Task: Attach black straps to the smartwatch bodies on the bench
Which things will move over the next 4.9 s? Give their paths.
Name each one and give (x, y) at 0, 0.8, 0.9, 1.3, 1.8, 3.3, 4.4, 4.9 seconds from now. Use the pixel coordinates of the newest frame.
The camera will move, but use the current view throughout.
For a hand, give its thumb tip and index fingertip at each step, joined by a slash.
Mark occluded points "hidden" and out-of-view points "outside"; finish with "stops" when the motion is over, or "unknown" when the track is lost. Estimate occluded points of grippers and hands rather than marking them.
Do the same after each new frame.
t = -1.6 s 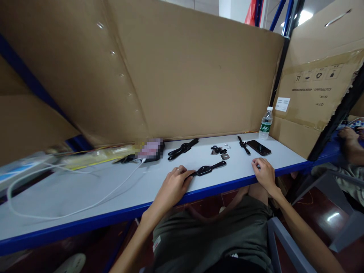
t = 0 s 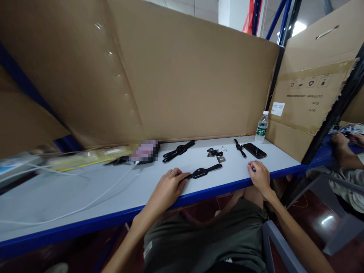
gray square watch plate: (221, 159) (221, 159) (221, 159) (221, 159) (221, 159) (204, 154) (196, 168) (200, 171)
left hand: (185, 178)/(190, 174) (185, 178)/(191, 174) (185, 178)/(192, 174) (184, 179)/(192, 174) (183, 179)/(191, 175) (184, 180)/(191, 175) (179, 181)/(188, 174) (178, 180)/(190, 173)
right hand: (250, 166)/(250, 171) (249, 165)/(250, 170) (248, 165)/(249, 170) (227, 149)/(227, 148) (221, 152)/(230, 154) (202, 151)/(205, 152) (198, 164)/(199, 165) (199, 167)/(201, 168)

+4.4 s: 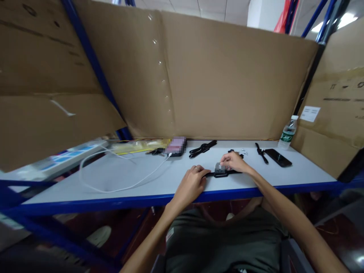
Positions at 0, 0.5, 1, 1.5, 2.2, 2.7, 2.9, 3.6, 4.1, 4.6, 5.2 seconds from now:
right hand: (221, 164)/(221, 164) (222, 167)/(223, 168) (222, 169)/(223, 171) (244, 140)/(243, 143) (248, 156)/(247, 157) (249, 155)/(248, 156) (249, 154)/(247, 154) (247, 150)/(245, 150) (248, 153)/(247, 152) stops

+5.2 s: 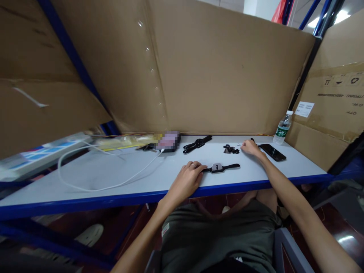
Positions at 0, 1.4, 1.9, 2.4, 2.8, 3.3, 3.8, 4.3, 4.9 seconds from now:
small black watch part: (235, 151) (236, 152) (219, 159) (216, 162) (217, 165) stops
right hand: (242, 148)/(242, 149) (233, 150)/(235, 149) (218, 157)/(220, 156) (217, 162)/(219, 160) (218, 166)/(220, 165) (244, 140)/(244, 142) (244, 149)/(242, 150) (218, 159)/(219, 158) (213, 163)/(215, 162)

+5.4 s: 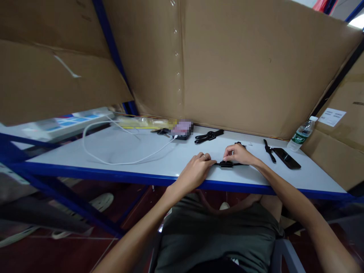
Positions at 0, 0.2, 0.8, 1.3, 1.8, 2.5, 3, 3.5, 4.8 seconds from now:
right hand: (223, 160)/(224, 160) (222, 160)/(224, 160) (224, 159)/(228, 161) (228, 157)/(230, 164) (224, 150)/(227, 155) (218, 156)/(221, 161) (224, 152)/(227, 158) (222, 159)/(222, 162) (226, 159)/(222, 164)

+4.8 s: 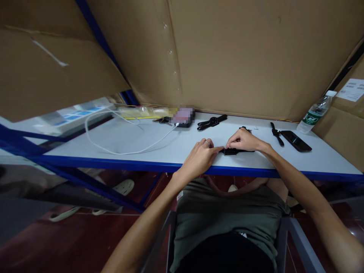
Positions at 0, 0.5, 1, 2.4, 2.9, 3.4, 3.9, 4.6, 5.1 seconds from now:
right hand: (231, 145)/(227, 149) (233, 139)/(230, 143) (244, 151)/(236, 145) (243, 153)/(232, 147) (245, 154)/(229, 144) (244, 153)/(232, 149) (244, 154)/(230, 146) (236, 154)/(235, 152) (236, 154)/(235, 152)

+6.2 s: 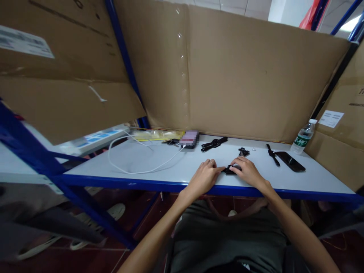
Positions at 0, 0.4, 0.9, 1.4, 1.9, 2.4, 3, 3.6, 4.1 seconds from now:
black smartwatch with straps: (230, 171) (230, 171) (230, 171) (240, 173) (267, 167) (266, 154) stops
small black watch part: (230, 169) (230, 169) (230, 169) (240, 171) (267, 166) (266, 153) stops
left hand: (217, 172)/(225, 168) (217, 171)/(225, 168) (216, 172)/(223, 169) (217, 171)/(221, 164) (218, 170)/(223, 165) (218, 172)/(222, 167) (218, 172)/(221, 170) (214, 153)/(215, 152) (211, 150)/(213, 148)
right hand: (231, 168)/(231, 168) (229, 167)/(230, 168) (239, 165)/(239, 168) (256, 177)/(253, 176) (276, 177)/(274, 176) (269, 150)/(267, 153) (254, 173)/(254, 177) stops

